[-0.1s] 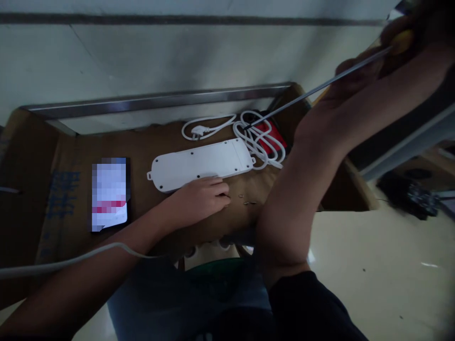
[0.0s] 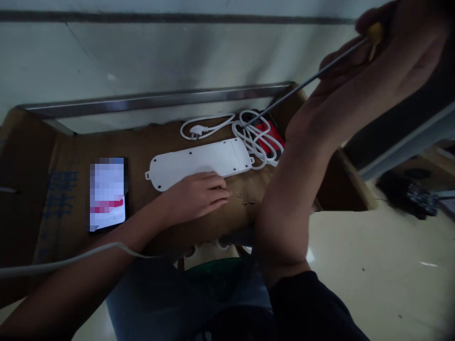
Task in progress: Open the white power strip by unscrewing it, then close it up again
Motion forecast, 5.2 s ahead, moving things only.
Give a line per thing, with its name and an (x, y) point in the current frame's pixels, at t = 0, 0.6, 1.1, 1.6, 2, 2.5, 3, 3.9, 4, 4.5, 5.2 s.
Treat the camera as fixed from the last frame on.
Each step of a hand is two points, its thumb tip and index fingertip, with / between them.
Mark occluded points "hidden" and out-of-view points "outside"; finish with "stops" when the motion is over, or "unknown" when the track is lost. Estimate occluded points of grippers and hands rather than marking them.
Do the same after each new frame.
black and yellow screwdriver: (374, 36) (253, 56) (182, 80) (122, 74) (61, 69) (62, 67) (76, 61) (92, 66) (96, 70) (100, 65) (114, 67)
left hand: (225, 199)/(228, 197) (155, 124)/(165, 123) (141, 127)/(153, 126) (132, 137)/(146, 130) (136, 150)/(130, 149) (142, 147)/(136, 142) (143, 137)/(132, 132) (138, 143)/(134, 141) (136, 149)/(136, 144) (146, 145)/(135, 146) (153, 179)/(151, 167)
right hand: (432, 6)/outside (254, 43)/(245, 51) (162, 90)/(170, 88) (115, 111)/(117, 96) (68, 112)/(79, 103) (55, 97)/(83, 77) (72, 108)/(107, 94) (114, 132)/(126, 129) (114, 133)/(124, 131) (121, 133)/(125, 131) (134, 135)/(121, 131)

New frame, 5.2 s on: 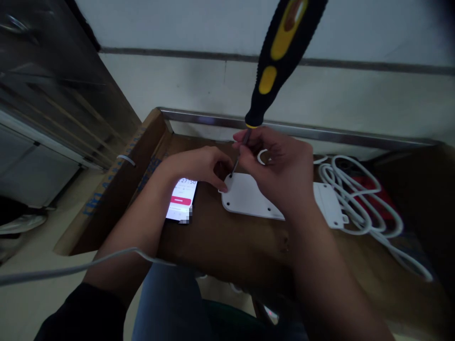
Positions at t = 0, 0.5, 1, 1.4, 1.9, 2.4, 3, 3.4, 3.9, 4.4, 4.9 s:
left hand: (226, 192)/(226, 178) (234, 179)/(230, 176) (242, 174)/(230, 169) (230, 181)/(233, 174) (227, 193)/(230, 181) stops
right hand: (241, 150)/(234, 144) (235, 147)/(232, 146) (237, 144)/(246, 141) (236, 144)/(244, 145) (238, 142)/(240, 142) stops

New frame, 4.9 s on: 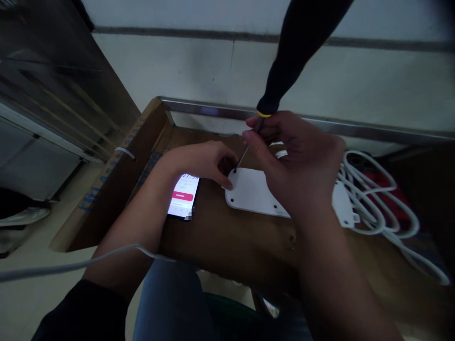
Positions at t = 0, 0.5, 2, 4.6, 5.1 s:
black and yellow screwdriver: (277, 83) (276, 84) (282, 84) (272, 76) (264, 75)
white power strip back cover: (280, 197) (280, 197) (280, 196) (315, 198) (315, 198)
right hand: (246, 135)/(246, 132) (246, 135)/(246, 132) (249, 140)/(244, 145) (254, 131)/(248, 137) (251, 137)/(265, 137)

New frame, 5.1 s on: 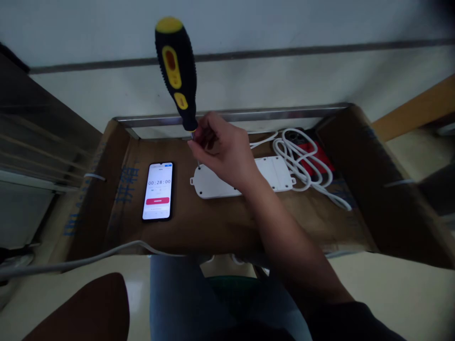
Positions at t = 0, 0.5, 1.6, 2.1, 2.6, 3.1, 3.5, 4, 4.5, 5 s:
black and yellow screwdriver: (183, 100) (185, 104) (190, 101) (194, 98) (192, 99) (191, 100) (191, 100) (190, 102) (182, 105) (191, 97)
white power strip back cover: (242, 177) (242, 177) (238, 179) (237, 180) (237, 180) (236, 180) (237, 180) (236, 180) (230, 180) (235, 180)
right hand: (192, 144)/(200, 143) (193, 146)/(194, 143) (191, 143)/(188, 144) (191, 142)/(188, 140) (190, 143)/(188, 143) (190, 144)/(189, 145) (190, 144)/(188, 145) (190, 144)/(189, 146) (184, 149)/(189, 144) (191, 146)/(186, 144)

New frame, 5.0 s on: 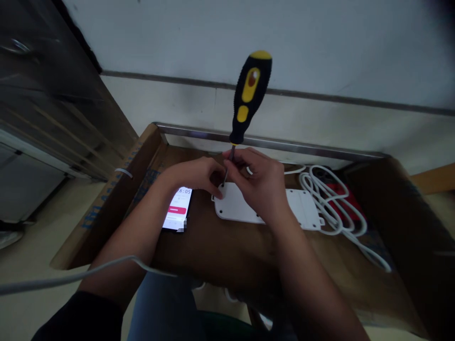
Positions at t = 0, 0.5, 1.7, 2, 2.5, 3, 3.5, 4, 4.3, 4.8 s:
left hand: (220, 198)/(216, 188) (221, 198)/(217, 188) (223, 192)/(220, 186) (225, 183)/(222, 182) (221, 201)/(221, 187) (220, 202)/(217, 190) (220, 201)/(217, 190) (220, 199)/(218, 189) (227, 183)/(223, 182) (223, 199)/(220, 186)
right hand: (227, 163)/(222, 159) (229, 163)/(222, 161) (229, 164)/(222, 161) (226, 168)/(226, 169) (226, 167)/(223, 164) (228, 166)/(221, 163) (229, 166)/(221, 163) (229, 167)/(221, 164) (226, 168)/(223, 167) (225, 164)/(225, 164)

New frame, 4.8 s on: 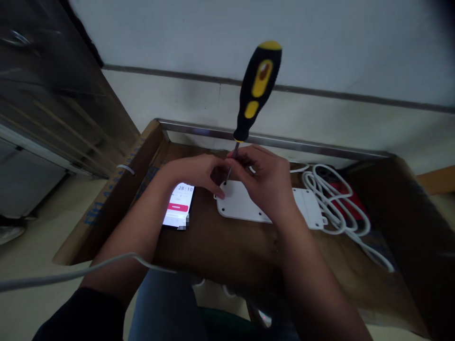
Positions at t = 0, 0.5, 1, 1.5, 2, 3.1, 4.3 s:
black and yellow screwdriver: (247, 115) (252, 114) (254, 112) hidden outside (352, 297) (352, 297)
white power strip back cover: (266, 205) (266, 205) (265, 205) (268, 204) (270, 202) (267, 200) (276, 184)
left hand: (226, 197)/(223, 184) (222, 202)/(218, 187) (222, 201)/(219, 187) (231, 218)/(237, 183) (231, 218)/(240, 186) (233, 212)/(248, 178) (253, 189)/(249, 172)
right hand: (229, 161)/(228, 162) (234, 163)/(227, 159) (234, 162)/(227, 159) (347, 176)/(350, 178) outside/(399, 337) (284, 235)/(288, 182) (301, 204)/(287, 179)

